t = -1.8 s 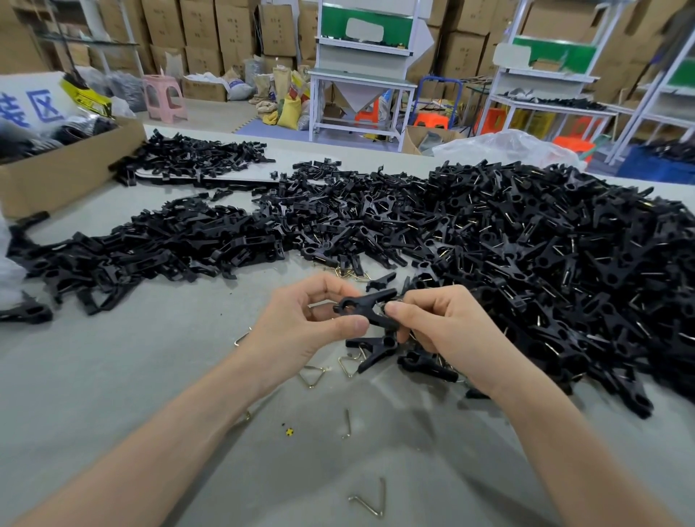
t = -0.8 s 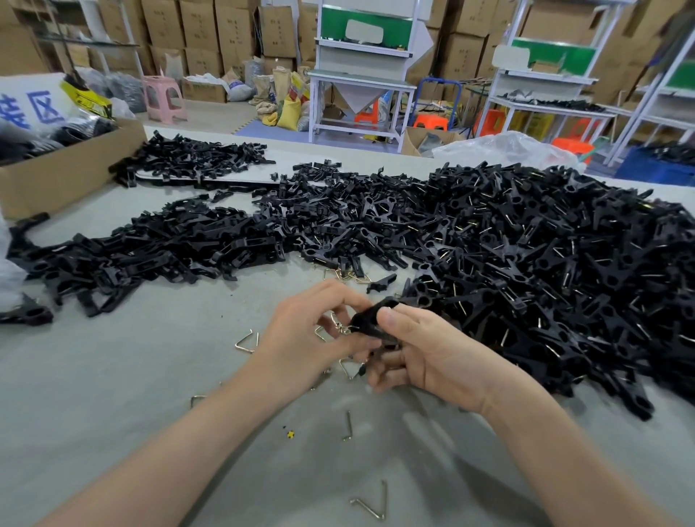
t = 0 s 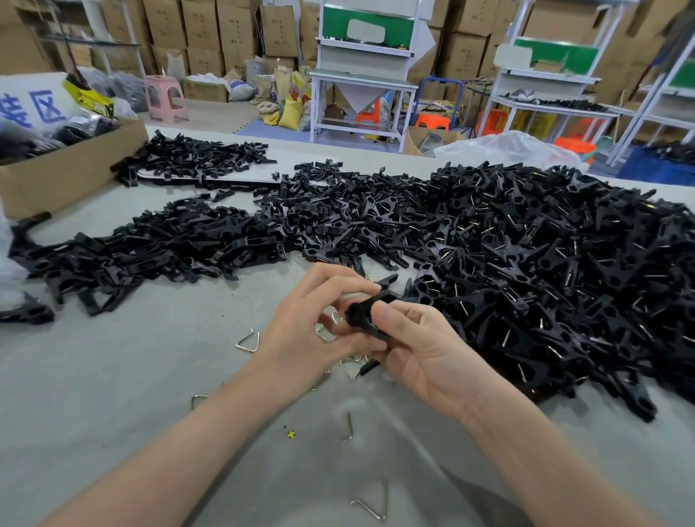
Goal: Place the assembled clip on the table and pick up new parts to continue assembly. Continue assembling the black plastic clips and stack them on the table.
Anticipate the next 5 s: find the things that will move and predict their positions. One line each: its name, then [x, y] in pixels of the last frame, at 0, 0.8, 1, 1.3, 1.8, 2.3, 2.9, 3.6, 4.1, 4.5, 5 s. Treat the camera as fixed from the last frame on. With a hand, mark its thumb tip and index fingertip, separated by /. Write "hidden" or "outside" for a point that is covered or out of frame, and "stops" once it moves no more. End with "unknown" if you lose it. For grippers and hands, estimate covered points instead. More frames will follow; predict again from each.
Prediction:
bunch of black clip halves: [114, 267] [114, 267] [114, 267] [114, 267] [114, 267] [114, 267] [129, 262] [203, 299] [199, 309] [188, 309] [188, 309]
left hand: [384, 343]/[385, 291] [384, 338]/[380, 310] [378, 330]/[384, 304] [379, 324]/[387, 295] [386, 330]/[391, 280] [319, 296]/[325, 264] [160, 222]/[124, 224] [226, 271]/[228, 281] [264, 288]/[264, 284] [290, 269]/[306, 253] [324, 311]/[332, 294]
right hand: [374, 306]/[340, 316] [383, 282]/[335, 308] [387, 280]/[337, 302] [378, 286]/[342, 306] [373, 294]/[342, 307] [495, 286]/[504, 231] [402, 305]/[405, 271] [393, 314]/[391, 292] [384, 313]/[369, 306] [362, 312]/[359, 278] [373, 314]/[372, 303]

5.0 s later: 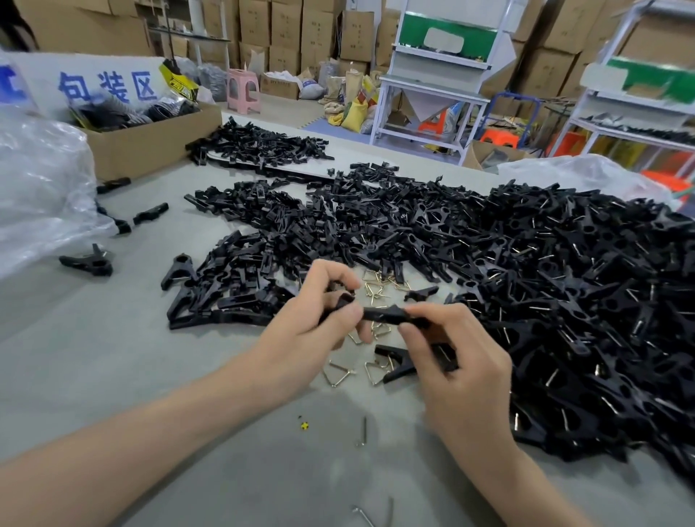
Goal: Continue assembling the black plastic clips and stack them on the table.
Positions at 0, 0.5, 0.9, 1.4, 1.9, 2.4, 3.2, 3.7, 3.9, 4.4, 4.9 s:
black plastic clip: [341, 308] [364, 313] [372, 316] [365, 338] [374, 340] [381, 339] [376, 345] [323, 267] [327, 273] [342, 291] [342, 292]
black plastic clip half: [393, 316] [396, 344] [395, 335] [387, 343] [388, 345] [391, 343] hidden hidden hidden hidden hidden
left hand: [357, 309]/[368, 293] [358, 318]/[382, 303] [365, 321]/[377, 296] [361, 329]/[370, 320] [373, 336]/[367, 327] [375, 342]/[366, 328] [389, 360]/[381, 331] [325, 274]/[311, 257] [331, 281]/[317, 263] [356, 302]/[337, 286] [355, 303]/[337, 288]
right hand: [407, 322]/[408, 310] [383, 344]/[391, 336] [391, 338]/[397, 325] [386, 341]/[383, 327] [388, 341]/[389, 329] [392, 338]/[391, 334] [407, 337]/[394, 327] [369, 376]/[371, 369] [373, 374]/[376, 372] [400, 335]/[408, 330] [341, 418]/[346, 381]

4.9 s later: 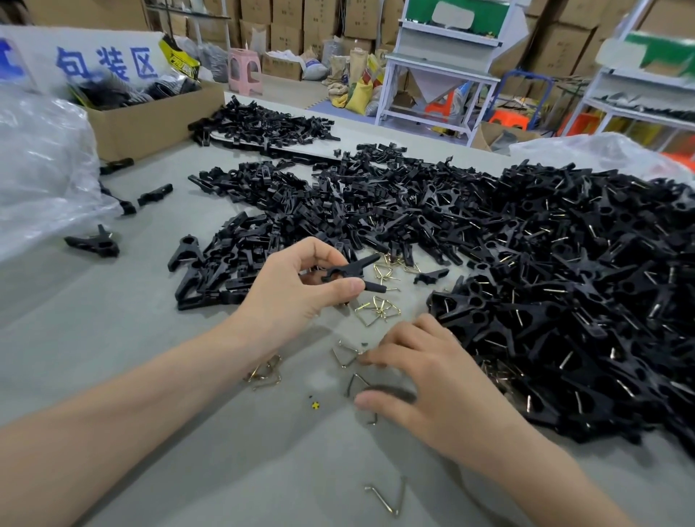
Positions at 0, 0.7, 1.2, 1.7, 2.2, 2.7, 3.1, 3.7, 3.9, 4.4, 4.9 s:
black plastic clip: [353, 273] [357, 279] [362, 284] [363, 287] [364, 286] [368, 294] stops
handful of black spring clips: [478, 321] [478, 321] [492, 318] [492, 306] [664, 245] hidden hidden hidden hidden hidden hidden
bunch of black spring clips: hidden hidden hidden [651, 384] [651, 384] [643, 357] [667, 306] [640, 314] [630, 304] [609, 310] [669, 269]
left hand: [365, 285]/[347, 269] [374, 291]/[352, 273] [376, 299]/[358, 277] [375, 304]/[359, 279] [374, 308]/[361, 280] [376, 314]/[364, 288] [375, 313]/[361, 283] [376, 317]/[364, 288] [373, 312]/[363, 284] [376, 314]/[363, 285] [378, 318]/[364, 286]
right hand: [352, 399]/[357, 362] [356, 386]/[347, 376] [452, 344]/[444, 286] [467, 323]/[464, 306] [625, 248]/[648, 213] [545, 344]/[539, 327] [624, 267]/[618, 263] [546, 320]/[551, 323] [551, 303]/[560, 304] [525, 327]/[527, 295] [621, 277]/[610, 251]

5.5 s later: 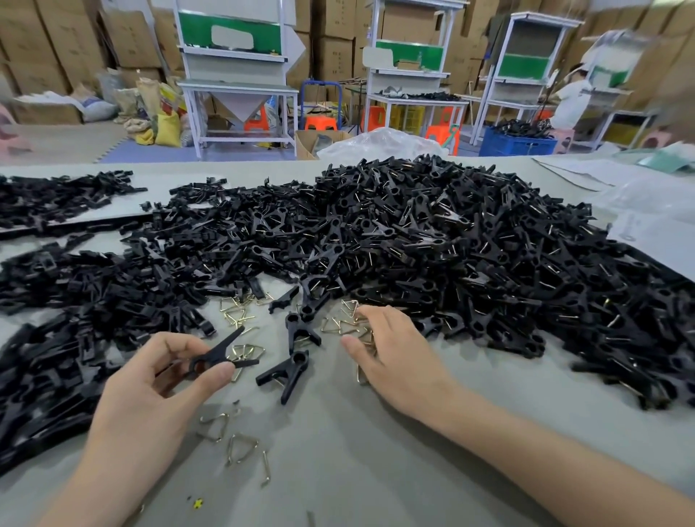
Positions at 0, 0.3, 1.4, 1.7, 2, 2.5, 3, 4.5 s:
black plastic clip: [219, 355] [213, 354] [221, 354] [227, 361] [231, 365] [236, 363] [251, 363] [267, 389]
metal wire spring: hidden hidden hidden hidden [308, 376] [295, 337] [271, 343] [272, 388]
bunch of metal wire springs: [353, 328] [347, 327] [323, 373] stops
left hand: [232, 375]/[210, 345] [229, 372]/[208, 348] [237, 368]/[213, 358] [242, 375]/[221, 359] [246, 381]/[226, 362] [248, 379]/[231, 360] [249, 382]/[241, 370] [259, 395]/[255, 388]
right hand: [344, 330]/[356, 298] [329, 326]/[355, 291] [294, 359]/[276, 350] [296, 370]/[298, 366] [302, 375]/[300, 369] [291, 337]/[292, 342] [279, 345]/[265, 351] [249, 405]/[224, 384]

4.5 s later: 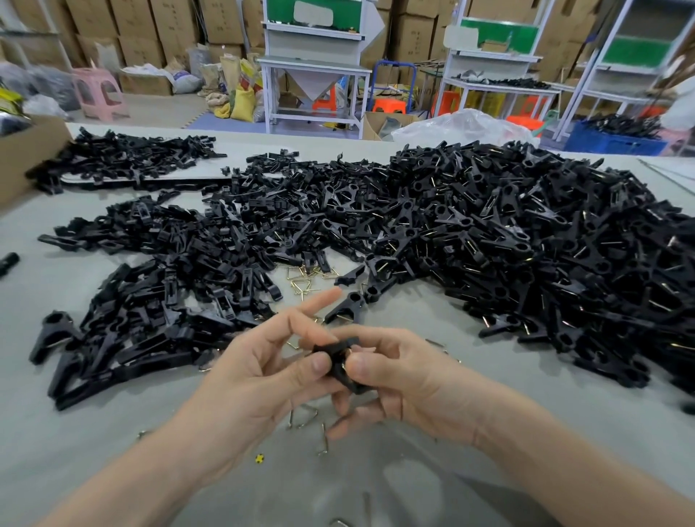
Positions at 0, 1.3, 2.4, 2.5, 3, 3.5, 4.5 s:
black plastic clip: [343, 362] [342, 347] [337, 346] [340, 350] [347, 349] hidden hidden
black plastic clip: hidden hidden hidden hidden hidden [238, 316] [300, 325]
left hand: [337, 365]/[331, 358] [341, 360]/[350, 326] [341, 363]/[347, 323] [342, 363]/[346, 303] [337, 354]/[335, 292] [257, 322]/[248, 303] [283, 316]/[309, 307]
right hand: [328, 374]/[297, 348] [335, 342]/[305, 342] [343, 332]/[301, 349] [337, 335]/[303, 350] [331, 342]/[315, 330] [479, 248]/[535, 179] [299, 327]/[301, 325]

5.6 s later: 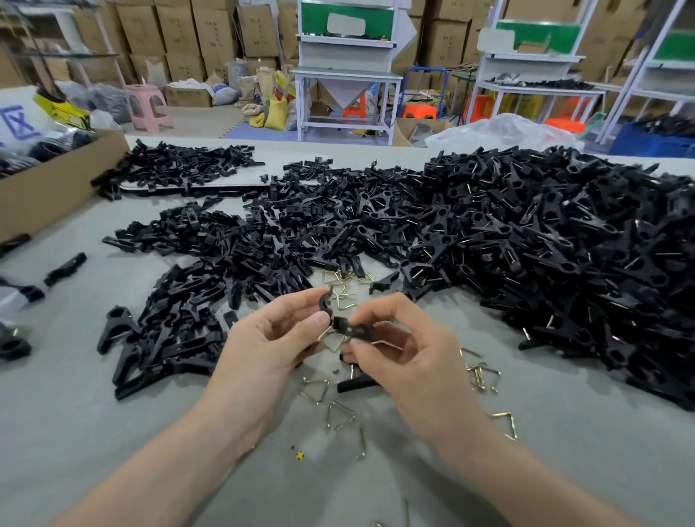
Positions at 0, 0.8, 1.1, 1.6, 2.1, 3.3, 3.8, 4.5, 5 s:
black plastic clip: [327, 306] [340, 323] [344, 322] [345, 323] [344, 322] [344, 318] [344, 320] [320, 309] [325, 313]
black plastic clip half: [357, 330] [355, 311] [356, 316] [356, 317] [356, 317] [355, 314] hidden hidden hidden
left hand: [326, 320]/[335, 292] [341, 334]/[339, 307] [345, 336]/[346, 306] [344, 338]/[343, 303] [361, 347]/[348, 307] [359, 338]/[349, 302] [346, 339]/[348, 297] [335, 325]/[322, 303] [334, 328]/[323, 309]
right hand: [347, 346]/[349, 329] [359, 327]/[344, 323] [365, 329]/[355, 315] [364, 329]/[357, 320] [360, 330]/[348, 325] [369, 324]/[353, 317] [368, 315]/[360, 297] [403, 379]/[430, 370] [379, 379]/[391, 360]

